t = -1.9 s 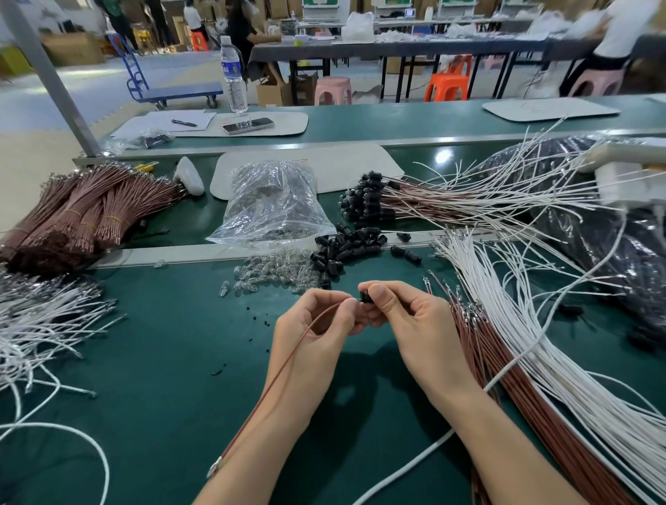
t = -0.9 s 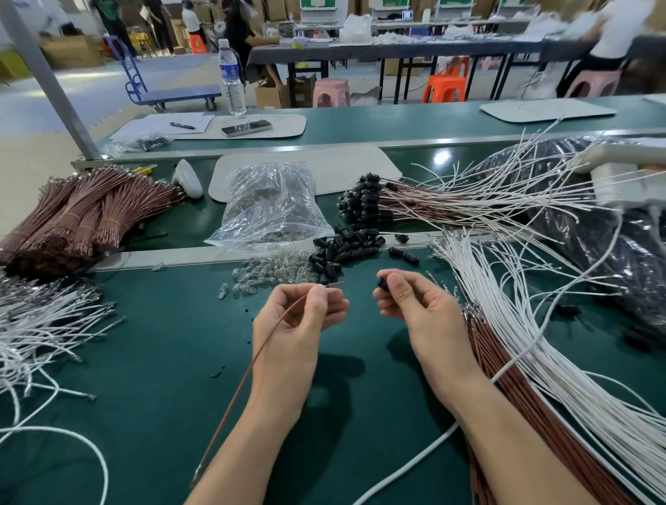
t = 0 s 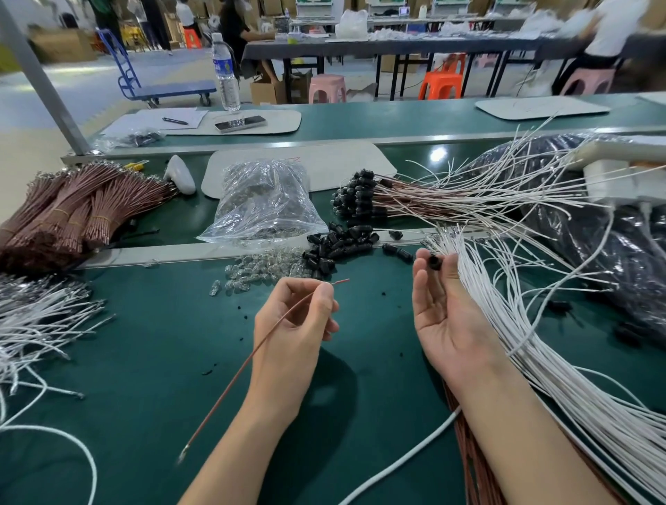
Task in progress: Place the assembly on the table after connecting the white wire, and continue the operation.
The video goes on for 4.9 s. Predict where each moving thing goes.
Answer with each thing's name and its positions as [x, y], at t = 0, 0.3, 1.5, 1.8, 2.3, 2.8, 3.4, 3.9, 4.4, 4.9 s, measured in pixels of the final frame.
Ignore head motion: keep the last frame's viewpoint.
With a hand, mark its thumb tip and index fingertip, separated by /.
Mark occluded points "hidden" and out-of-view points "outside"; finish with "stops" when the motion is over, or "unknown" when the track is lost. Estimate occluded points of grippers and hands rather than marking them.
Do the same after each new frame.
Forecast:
brown wire: [251, 357] [260, 366] [256, 350] [253, 345] [256, 336] [259, 310] [268, 302] [271, 304] [284, 297] [291, 293]
black connector: [434, 261] [398, 270] [356, 292] [350, 291] [353, 288] [352, 294] [356, 288] [355, 291] stops
left hand: [326, 287]/[329, 298] [338, 291]/[337, 301] [346, 295]/[350, 296] [339, 291]/[341, 297] [339, 295]/[339, 289] [333, 292]/[340, 294] [331, 289]/[338, 288] [337, 294]/[346, 298] [331, 293]/[340, 294] [333, 292]/[338, 291]
right hand: [449, 254]/[427, 255] [410, 261]/[387, 262] [365, 285]/[360, 274] [359, 293]/[354, 277] [361, 287]/[355, 267] [349, 300]/[348, 281] [353, 291]/[358, 271] [350, 297]/[352, 284] stops

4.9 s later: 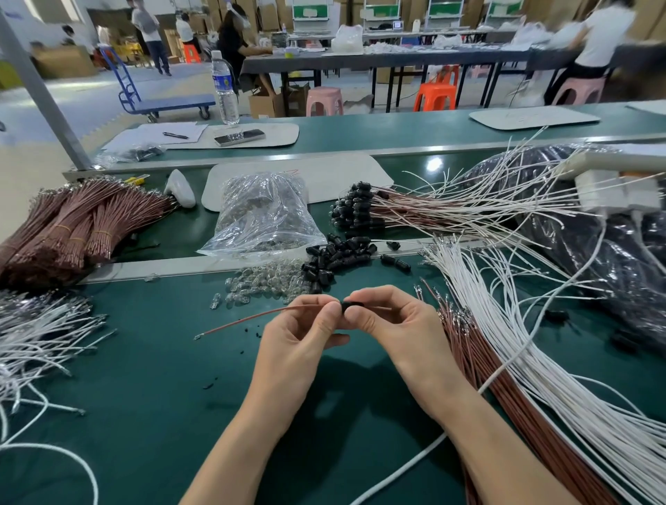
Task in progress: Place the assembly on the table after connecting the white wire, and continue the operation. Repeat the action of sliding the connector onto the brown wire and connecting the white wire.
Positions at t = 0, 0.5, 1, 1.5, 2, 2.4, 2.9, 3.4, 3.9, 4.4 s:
brown wire: [291, 307] [290, 302] [354, 276] [493, 266] [585, 282] [588, 292] [461, 273] [424, 282] [436, 283] [430, 286]
black connector: [352, 306] [348, 307] [316, 287] [449, 263] [530, 278] [533, 275] [407, 290] [387, 293] [402, 282] [394, 283]
white wire: hidden hidden hidden hidden hidden [485, 258] [385, 212] [296, 316] [323, 310] [297, 292]
left hand: [333, 305]/[337, 304] [334, 305]/[338, 299] [303, 290]/[308, 287] [358, 306]/[360, 298] [483, 285]/[463, 290] [482, 257]/[481, 277] [282, 186]/[301, 187] [206, 287]/[217, 285] [296, 291]/[306, 290] [303, 297]/[310, 287]
right hand: [346, 312]/[347, 296] [351, 306]/[354, 305] [440, 265]/[421, 263] [465, 254]/[451, 246] [562, 276]/[559, 261] [559, 268]/[555, 254] [414, 274]/[393, 265] [394, 285]/[377, 275] [410, 278]/[398, 271] [403, 281]/[390, 269]

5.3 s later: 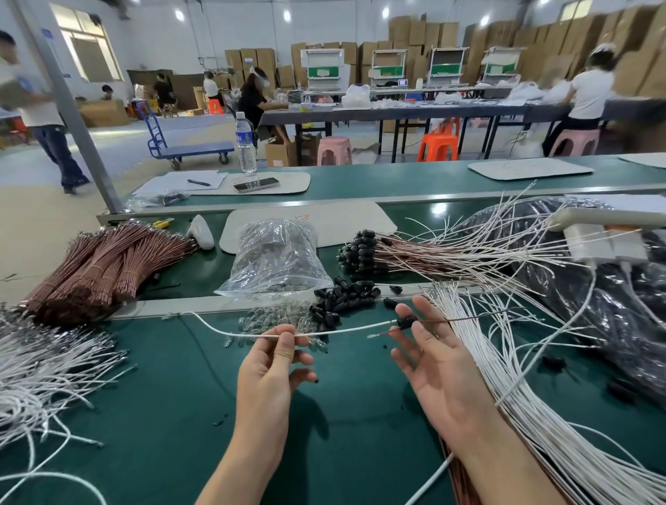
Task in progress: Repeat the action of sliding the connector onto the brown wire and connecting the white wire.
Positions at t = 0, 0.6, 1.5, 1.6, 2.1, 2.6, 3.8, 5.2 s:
brown wire: [437, 322] [440, 325] [404, 333] [399, 335] [401, 336] [385, 346] [353, 322] [401, 319]
black connector: [406, 323] [402, 323] [374, 337] [368, 341] [363, 336] [348, 345] [295, 326] [378, 336]
white wire: [297, 335] [290, 336] [248, 350] [245, 350] [236, 357] [245, 357] [308, 321] [373, 337]
left hand: [289, 336]/[298, 331] [292, 337]/[299, 333] [321, 342]/[328, 336] [322, 343]/[324, 332] [320, 345]/[315, 330] [334, 346]/[330, 334] [288, 331]/[284, 325] [342, 350]/[348, 345]
right hand: [409, 326]/[408, 298] [405, 329]/[402, 300] [380, 343]/[371, 314] [375, 347]/[365, 317] [371, 347]/[359, 330] [353, 355]/[346, 332] [437, 312]/[429, 312] [380, 335]/[369, 321]

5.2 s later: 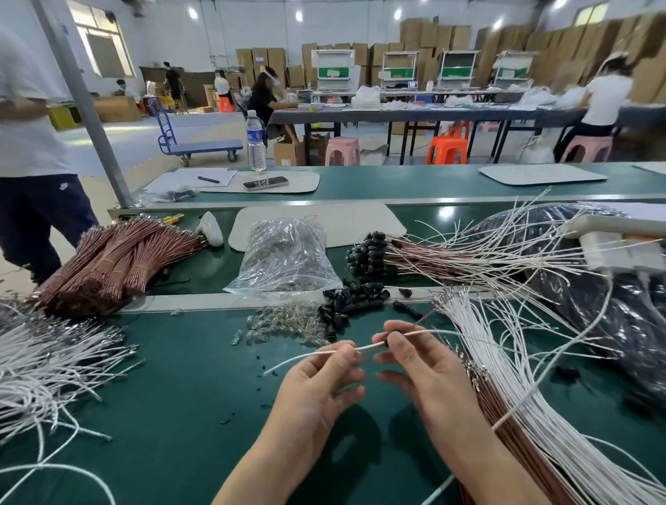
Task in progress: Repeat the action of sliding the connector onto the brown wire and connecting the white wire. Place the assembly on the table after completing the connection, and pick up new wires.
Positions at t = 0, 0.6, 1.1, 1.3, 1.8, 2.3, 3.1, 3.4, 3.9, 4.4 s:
brown wire: [414, 324] [436, 337] [430, 339] [435, 342] [427, 342] [443, 339] [440, 337] [430, 342] [402, 350] [396, 351]
black connector: [391, 340] [410, 339] [402, 341] [402, 343] [391, 350] [413, 342] [413, 343] [395, 348] [354, 364] [344, 361]
white wire: [385, 342] [397, 336] [404, 338] [443, 343] [425, 342] [443, 336] [436, 334] [428, 340] [386, 351] [412, 332]
left hand: [354, 353]/[359, 348] [317, 330]/[323, 336] [327, 336]/[332, 344] [322, 334]/[331, 342] [343, 342]/[351, 343] [346, 367]/[350, 367] [330, 357]/[330, 362] [309, 355]/[311, 354] [358, 370]/[359, 360] [345, 369]/[356, 352]
right hand: [393, 339]/[382, 325] [409, 330]/[398, 330] [403, 327]/[388, 332] [406, 330]/[389, 344] [391, 336]/[382, 350] [415, 326]/[405, 339] [417, 327]/[402, 340] [412, 330]/[389, 335] [379, 348]/[373, 347] [444, 318]/[435, 327]

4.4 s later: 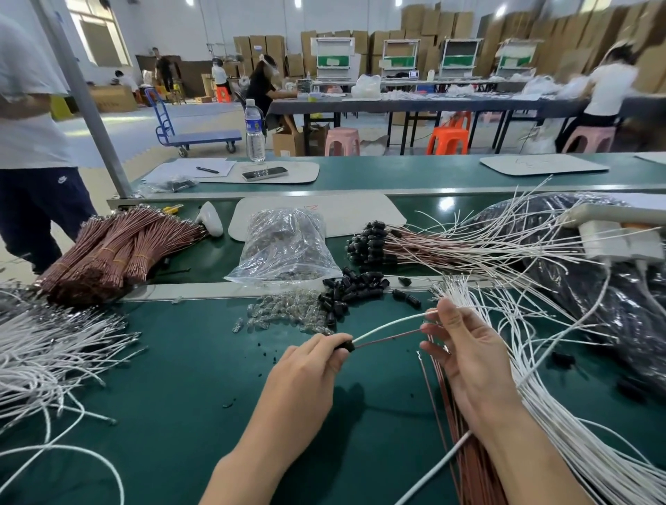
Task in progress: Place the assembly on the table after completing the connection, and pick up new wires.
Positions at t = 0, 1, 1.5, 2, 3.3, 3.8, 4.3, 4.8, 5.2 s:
brown wire: [395, 336] [421, 323] [418, 327] [418, 324] [411, 332] [425, 327] [424, 325] [415, 332] [421, 326]
black connector: [344, 347] [401, 333] [397, 335] [389, 334] [364, 349] [379, 338] [371, 341] [371, 343] [379, 337]
white wire: [411, 318] [438, 299] [447, 309] [428, 290] [441, 304] [458, 314] [455, 323] [450, 340] [412, 298]
left hand: [345, 354]/[356, 338] [359, 360]/[365, 359] [349, 350]/[357, 352] [345, 341]/[354, 343] [357, 352]/[366, 353] [351, 349]/[359, 359] [355, 347]/[364, 355] [349, 343]/[354, 357] [343, 339]/[351, 365]
right hand: [443, 304]/[434, 313] [386, 333]/[378, 321] [380, 345]/[377, 322] [395, 325]/[374, 320] [383, 331]/[374, 327] [390, 329]/[381, 322] [383, 329]/[372, 324] [371, 338]/[364, 328] [383, 330]/[374, 319]

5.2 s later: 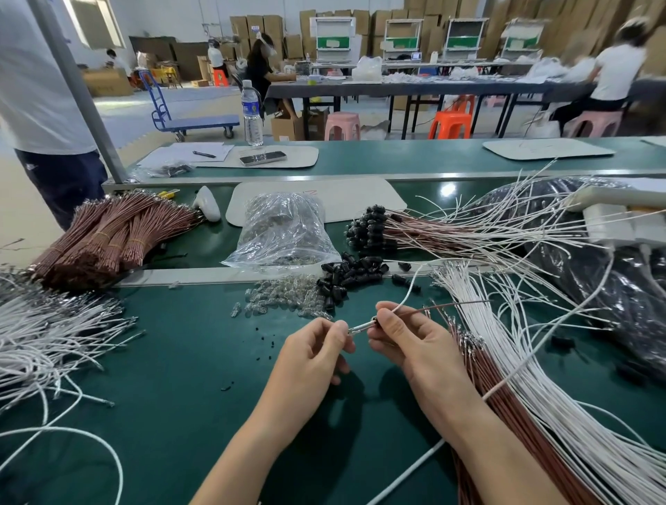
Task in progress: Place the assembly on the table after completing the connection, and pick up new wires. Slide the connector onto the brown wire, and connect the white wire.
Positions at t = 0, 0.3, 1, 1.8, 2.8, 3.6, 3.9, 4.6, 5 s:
brown wire: [421, 309] [417, 313] [415, 312] [423, 316] [419, 313] [423, 309] [429, 311] stops
black connector: [379, 321] [388, 322] [386, 325] [381, 321] [389, 322] [391, 324] [403, 320] stops
white wire: [413, 281] [426, 282] [431, 286] [449, 300] [439, 297] [441, 294] [447, 296] stops
left hand: [342, 323]/[350, 349] [348, 324]/[356, 349] [353, 328]/[357, 351] [349, 324]/[347, 350] [349, 325]/[359, 340] [351, 327]/[358, 337] [347, 317]/[338, 301] [345, 325]/[358, 317] [354, 329]/[360, 324]
right hand: [383, 313]/[374, 303] [368, 330]/[366, 312] [361, 337]/[363, 308] [401, 302]/[396, 308] [367, 330]/[368, 321] [364, 332]/[369, 314] [376, 325]/[383, 308] [378, 325]/[383, 305] [381, 327]/[381, 306]

